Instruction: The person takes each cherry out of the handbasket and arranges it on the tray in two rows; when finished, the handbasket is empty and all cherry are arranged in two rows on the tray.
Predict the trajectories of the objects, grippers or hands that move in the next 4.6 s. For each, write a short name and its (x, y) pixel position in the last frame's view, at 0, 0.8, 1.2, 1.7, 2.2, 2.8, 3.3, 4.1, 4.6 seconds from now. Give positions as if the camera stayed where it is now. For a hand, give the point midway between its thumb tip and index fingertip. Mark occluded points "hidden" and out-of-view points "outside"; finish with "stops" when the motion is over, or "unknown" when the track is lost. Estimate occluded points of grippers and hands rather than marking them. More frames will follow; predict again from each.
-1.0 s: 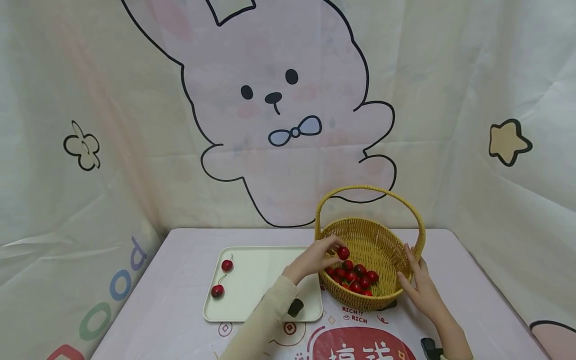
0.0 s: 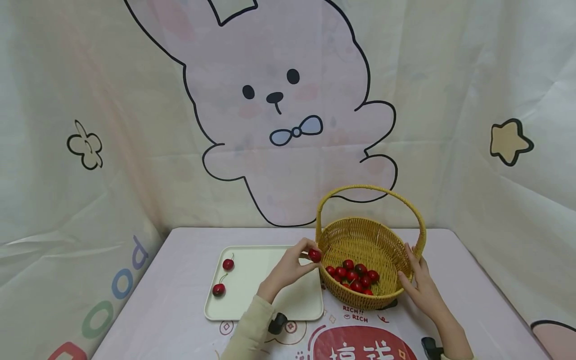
red cherry: (315, 255) (279, 251) (268, 249) (259, 248) (247, 254) (242, 261) stops
left hand: (324, 259) (289, 253) (279, 250) (266, 249) (253, 256) (247, 263) (247, 265) (247, 263) (260, 259)

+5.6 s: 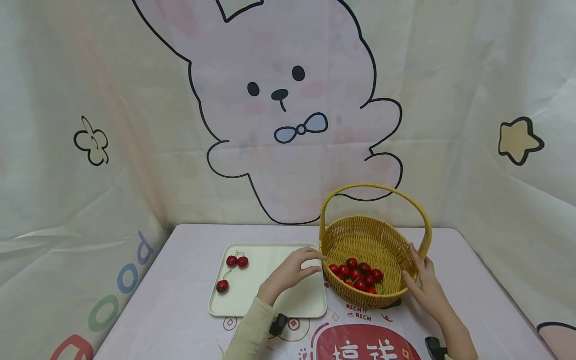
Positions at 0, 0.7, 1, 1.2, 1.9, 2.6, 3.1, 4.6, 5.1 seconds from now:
red cherry: (334, 269) (334, 269) (334, 269) (334, 269) (334, 269) (334, 269) (337, 270) (343, 260) (341, 259)
left hand: (328, 266) (349, 254) (345, 258) (344, 259) (340, 263) (340, 270) (341, 272) (349, 264) (349, 263)

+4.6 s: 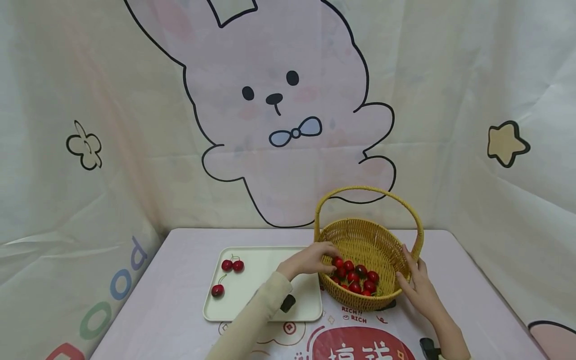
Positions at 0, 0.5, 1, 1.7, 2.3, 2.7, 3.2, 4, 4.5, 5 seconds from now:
red cherry: (337, 262) (336, 261) (328, 264) (301, 273) (278, 279) (263, 282) (248, 282) (233, 286) stops
left hand: (344, 266) (343, 264) (336, 269) (310, 279) (286, 285) (270, 288) (254, 286) (239, 290) stops

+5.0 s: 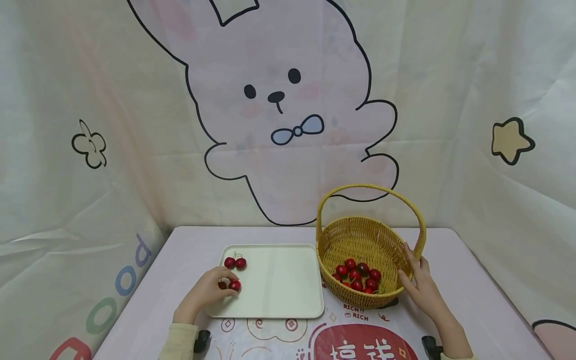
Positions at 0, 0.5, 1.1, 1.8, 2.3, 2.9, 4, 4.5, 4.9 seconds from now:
left hand: (240, 290) (238, 291) (237, 289) (237, 288) (237, 288) (238, 288) (272, 279) (308, 272) (332, 263)

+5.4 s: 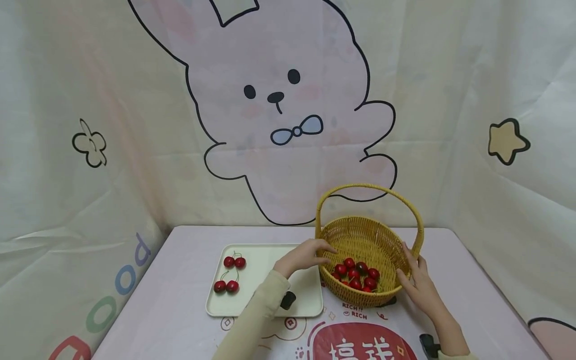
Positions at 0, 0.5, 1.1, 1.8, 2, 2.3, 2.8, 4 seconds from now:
red cherry: (340, 269) (340, 269) (341, 269) (344, 267) (345, 263) (344, 259) (343, 260) (297, 263)
left hand: (339, 259) (346, 266) (346, 270) (350, 270) (352, 267) (352, 262) (350, 263) (304, 266)

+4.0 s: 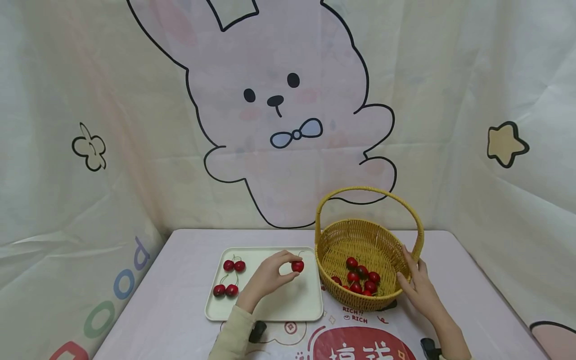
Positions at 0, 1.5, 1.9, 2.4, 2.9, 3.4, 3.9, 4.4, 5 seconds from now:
red cherry: (297, 266) (252, 264) stops
left hand: (304, 269) (258, 267) (256, 267) (256, 267) (255, 265) (262, 263) (286, 262) (317, 267) (339, 271)

